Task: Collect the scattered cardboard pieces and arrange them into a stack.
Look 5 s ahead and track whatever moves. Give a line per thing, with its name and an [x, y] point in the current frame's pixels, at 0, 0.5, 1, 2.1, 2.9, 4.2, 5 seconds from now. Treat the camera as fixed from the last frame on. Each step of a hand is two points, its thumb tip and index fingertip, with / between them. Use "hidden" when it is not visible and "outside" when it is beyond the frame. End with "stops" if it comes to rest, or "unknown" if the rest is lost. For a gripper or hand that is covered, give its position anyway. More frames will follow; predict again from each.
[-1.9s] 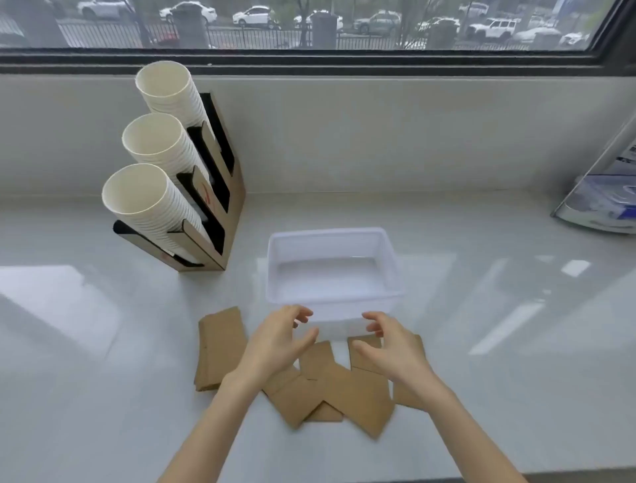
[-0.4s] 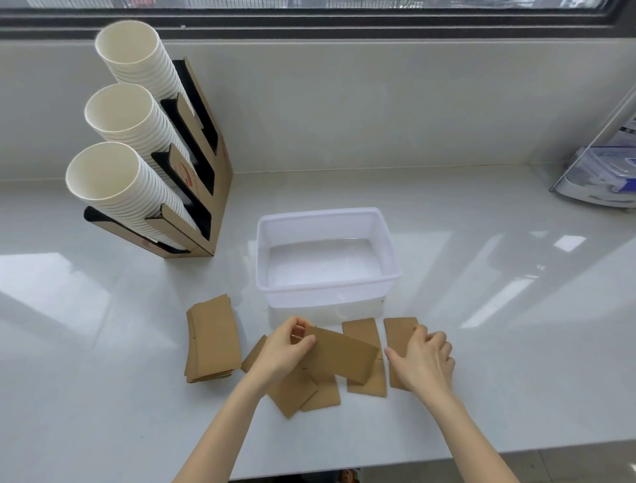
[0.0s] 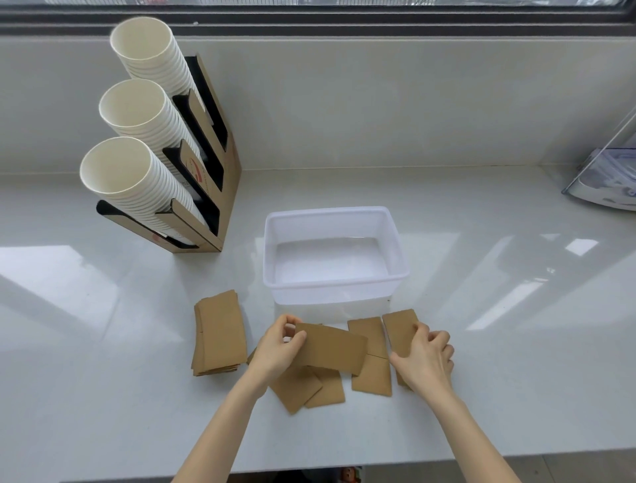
brown cardboard sleeve: [328, 348] [297, 340] hidden hidden hidden hidden hidden
brown cardboard sleeve: [403, 342] [322, 346] [304, 346] hidden hidden hidden hidden
brown cardboard sleeve: [371, 357] [371, 357] [362, 358] [299, 350] [241, 330] [252, 333] hidden
brown cardboard sleeve: [291, 383] [291, 383] [291, 383] [291, 383] [278, 377] [312, 328] [269, 328]
brown cardboard sleeve: [327, 386] [327, 386] [327, 386] [327, 386] [327, 386] [327, 386] [298, 381]
left hand: [304, 327]/[304, 325] [294, 323]/[299, 323] [282, 328]/[283, 322] [284, 329]/[285, 323] [238, 317]/[232, 302] [258, 319]/[254, 304] [244, 317]/[239, 305]
right hand: [391, 349]/[415, 324] [332, 358]/[313, 316] [348, 340]/[369, 313] [326, 361]/[306, 317] [279, 374]/[300, 346] [321, 352]/[325, 309] [302, 353]/[327, 313]

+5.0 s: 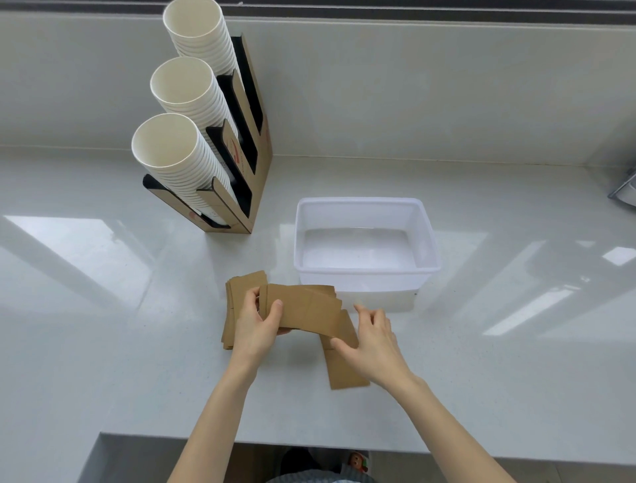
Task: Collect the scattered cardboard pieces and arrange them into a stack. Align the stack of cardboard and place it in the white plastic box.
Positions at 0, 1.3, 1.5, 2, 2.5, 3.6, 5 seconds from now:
brown cardboard sleeve: [344, 357] [329, 318] [324, 320] [344, 321] [355, 337] [351, 326] [255, 303]
left hand: [277, 297]/[271, 285] [294, 300]/[293, 289] [306, 305]/[301, 293] [322, 310]/[321, 298] [325, 343]/[328, 310] [328, 319]/[328, 308] [246, 288]/[226, 284]
right hand: [330, 337]/[355, 301] [339, 338]/[333, 288] [333, 339]/[325, 289] [362, 325]/[380, 288] [375, 341]/[390, 295] [370, 327]/[365, 314] [260, 300]/[271, 298]

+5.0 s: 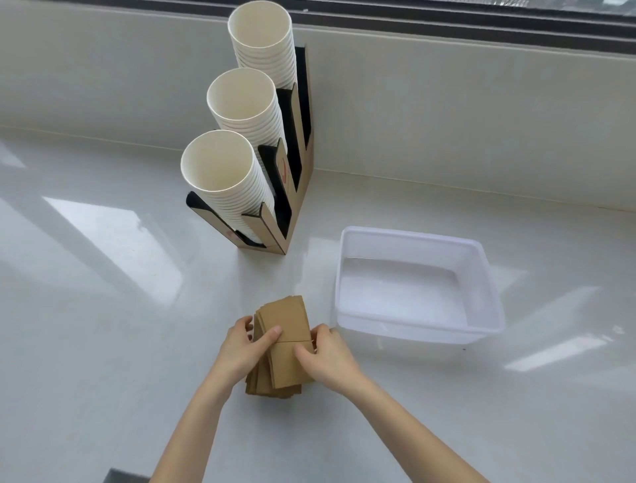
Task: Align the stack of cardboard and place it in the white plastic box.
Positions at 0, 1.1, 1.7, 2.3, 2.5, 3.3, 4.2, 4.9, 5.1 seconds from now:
stack of brown cardboard sleeves: [272, 354] [290, 359] [296, 336] [368, 363] [378, 360] [384, 368] [383, 367] [380, 373] [380, 364]
left hand: [280, 324]/[257, 312] [302, 344]/[294, 334] [300, 334]/[289, 308] [348, 384]/[333, 326] [358, 390]/[346, 333] [376, 397]/[358, 329] [370, 393]/[353, 329] [367, 392]/[358, 330] [365, 371]/[356, 320]
right hand: [294, 340]/[304, 335] [299, 351]/[298, 337] [303, 364]/[304, 334] [385, 392]/[398, 330] [399, 389]/[407, 331] [403, 364]/[418, 334] [389, 392]/[421, 338] [391, 401]/[406, 336] [391, 391]/[404, 334]

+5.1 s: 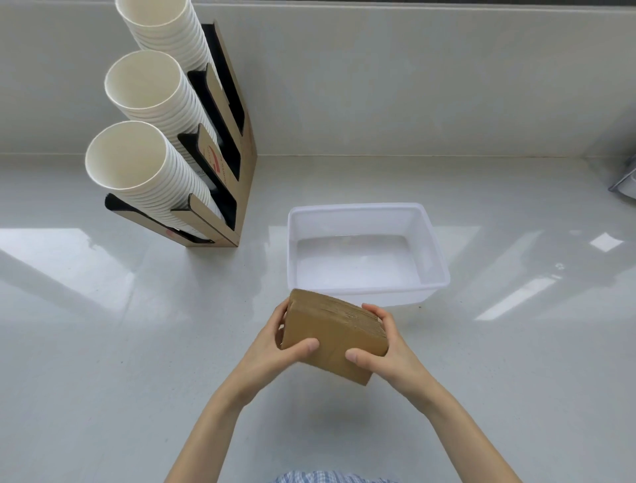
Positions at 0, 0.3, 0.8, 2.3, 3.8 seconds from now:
stack of brown cardboard sleeves: [334, 336] [331, 308] [318, 299] [322, 259] [310, 258]
left hand: [317, 345]/[309, 298] [326, 309]/[306, 273] [319, 299]/[287, 257] [291, 244]/[286, 238] [292, 245]/[285, 236]
right hand: [345, 359]/[357, 303] [346, 329]/[352, 294] [336, 292]/[346, 278] [313, 245]/[330, 249] [311, 261]/[321, 248]

